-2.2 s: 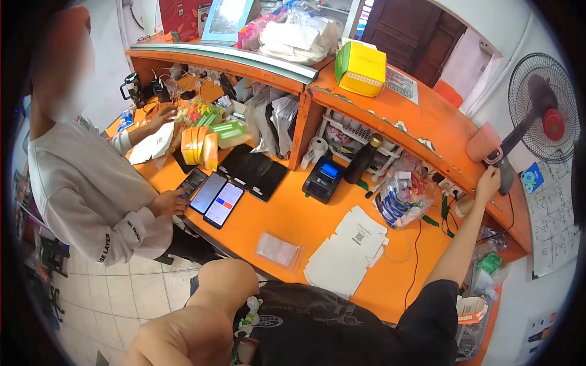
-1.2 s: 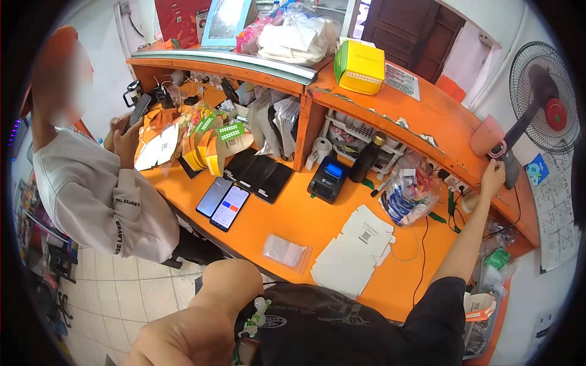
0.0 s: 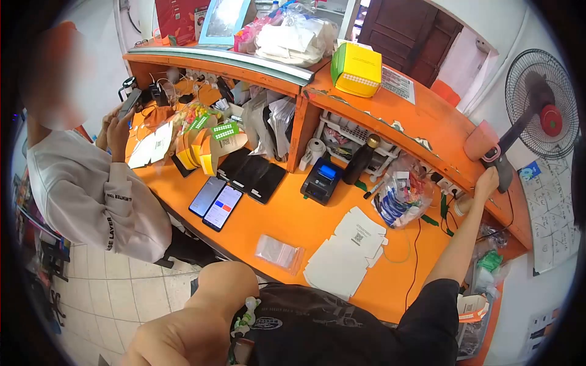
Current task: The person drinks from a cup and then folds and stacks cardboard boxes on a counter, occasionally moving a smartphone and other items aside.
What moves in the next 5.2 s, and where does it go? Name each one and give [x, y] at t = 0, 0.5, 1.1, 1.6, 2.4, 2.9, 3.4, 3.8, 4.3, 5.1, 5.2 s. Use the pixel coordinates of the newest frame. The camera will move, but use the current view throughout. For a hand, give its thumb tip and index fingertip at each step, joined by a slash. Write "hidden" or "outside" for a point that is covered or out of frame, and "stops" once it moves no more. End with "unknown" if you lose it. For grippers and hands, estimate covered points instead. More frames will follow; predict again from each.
right hand: [491, 167]/[489, 169] [492, 167]/[490, 170] [492, 166]/[489, 169] [492, 168]/[489, 171] [492, 168]/[489, 169] [492, 166]/[490, 168] [493, 167]/[493, 165] [491, 168]/[490, 169] [489, 164]/[489, 170] [450, 134]/[443, 143] [456, 122]/[445, 131]

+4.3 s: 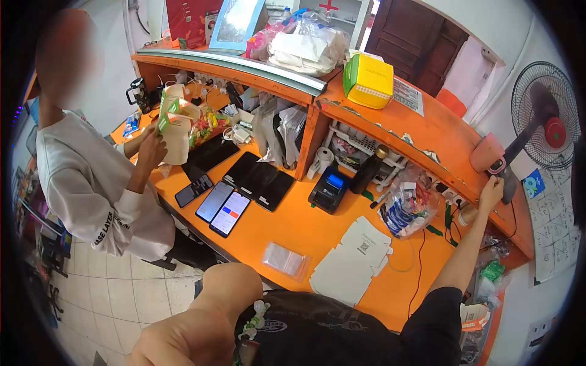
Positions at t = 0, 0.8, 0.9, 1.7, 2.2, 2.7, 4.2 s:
right hand: [494, 176]/[494, 182] [458, 147]/[451, 156] [464, 136]/[453, 145] [454, 139]/[446, 145] [454, 140]/[455, 131] [453, 140]/[449, 140] [459, 141]/[448, 146]

